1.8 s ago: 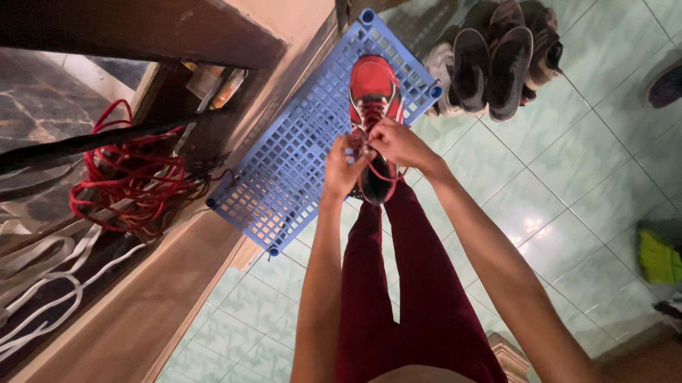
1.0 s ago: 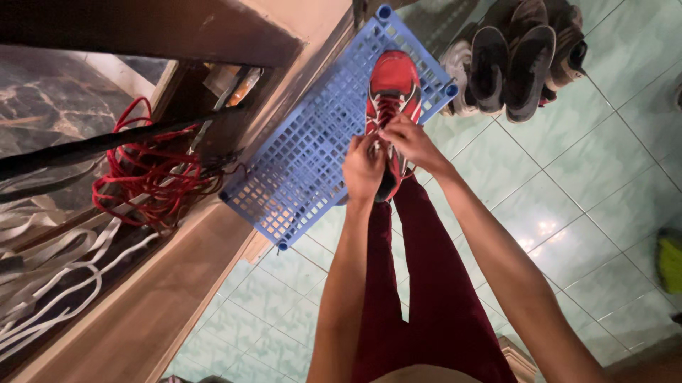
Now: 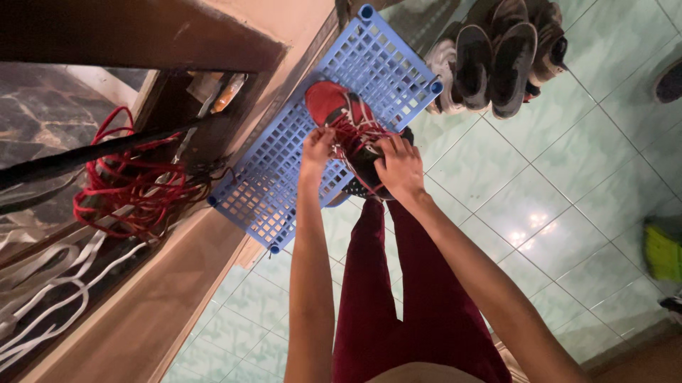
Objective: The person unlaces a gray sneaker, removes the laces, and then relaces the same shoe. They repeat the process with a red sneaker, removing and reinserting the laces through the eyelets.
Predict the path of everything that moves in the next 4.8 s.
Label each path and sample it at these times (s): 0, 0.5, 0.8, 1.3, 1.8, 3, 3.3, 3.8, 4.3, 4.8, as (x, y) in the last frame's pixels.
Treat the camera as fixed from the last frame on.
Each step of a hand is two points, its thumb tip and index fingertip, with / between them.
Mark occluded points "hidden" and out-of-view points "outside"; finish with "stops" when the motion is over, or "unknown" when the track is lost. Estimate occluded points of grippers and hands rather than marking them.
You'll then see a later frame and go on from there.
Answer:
red sneaker: (355, 132) (357, 137) (369, 132) (370, 128) (370, 129) (369, 132) (370, 132) (368, 129) (371, 129) (366, 131)
left hand: (328, 129)/(332, 131) (346, 160)/(348, 159) (327, 159)/(332, 160) (337, 151)/(330, 140) (362, 168)/(355, 168) (368, 161)/(365, 159) (365, 162)/(363, 159) (354, 171)/(354, 173) (364, 157)/(363, 156) (359, 161)/(361, 161)
right hand: (379, 159)/(379, 146) (381, 158)/(387, 150) (397, 154)/(403, 147) (400, 149)/(405, 143) (394, 142)/(404, 140) (392, 160)/(385, 149) (372, 163)/(378, 157) (370, 161)/(375, 155) stops

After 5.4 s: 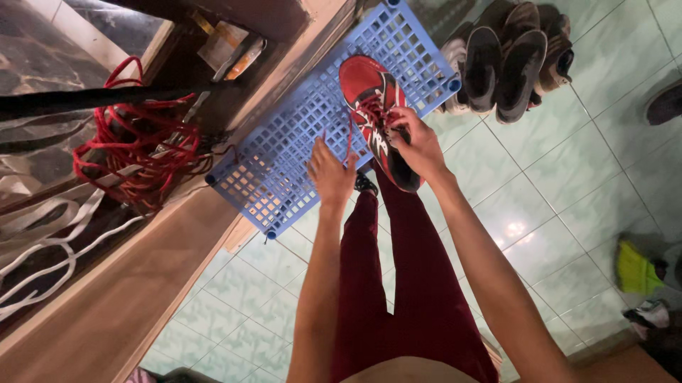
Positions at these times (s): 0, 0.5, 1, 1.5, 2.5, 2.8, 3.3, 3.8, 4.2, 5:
left hand: (353, 153)/(317, 136) (395, 163)/(374, 132) (368, 151)/(368, 129) (316, 123)/(332, 125) (382, 145)/(372, 137) (382, 143)/(369, 131) (384, 142)/(371, 131) (380, 146)/(370, 127) (376, 152)/(367, 135) (373, 148)/(367, 138)
right hand: (393, 136)/(393, 114) (399, 159)/(388, 116) (390, 137)/(398, 126) (385, 138)/(391, 124) (379, 145)/(380, 122) (377, 129)/(380, 123) (377, 128)/(382, 124) (387, 122)/(381, 122) (387, 126)/(384, 131) (386, 138)/(385, 145)

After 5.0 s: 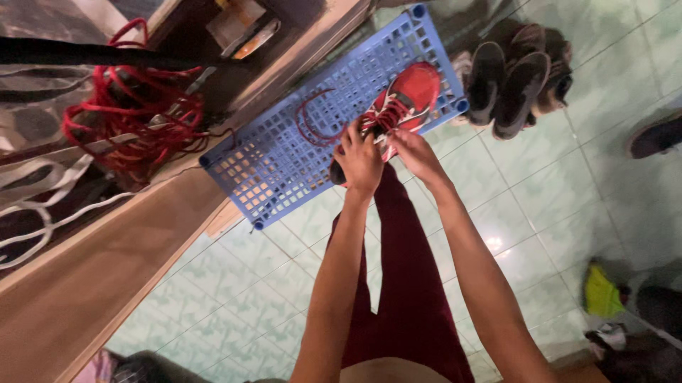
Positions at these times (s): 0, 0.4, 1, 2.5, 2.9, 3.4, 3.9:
red shoelace: (387, 118) (387, 121) (386, 124) (399, 130) (396, 131) (394, 118) (390, 117)
right hand: (393, 139)/(390, 145) (398, 138)/(395, 146) (400, 161)/(398, 173) (458, 174)/(443, 180) (409, 189)/(412, 190) (443, 142)/(443, 137) (383, 136)/(384, 120)

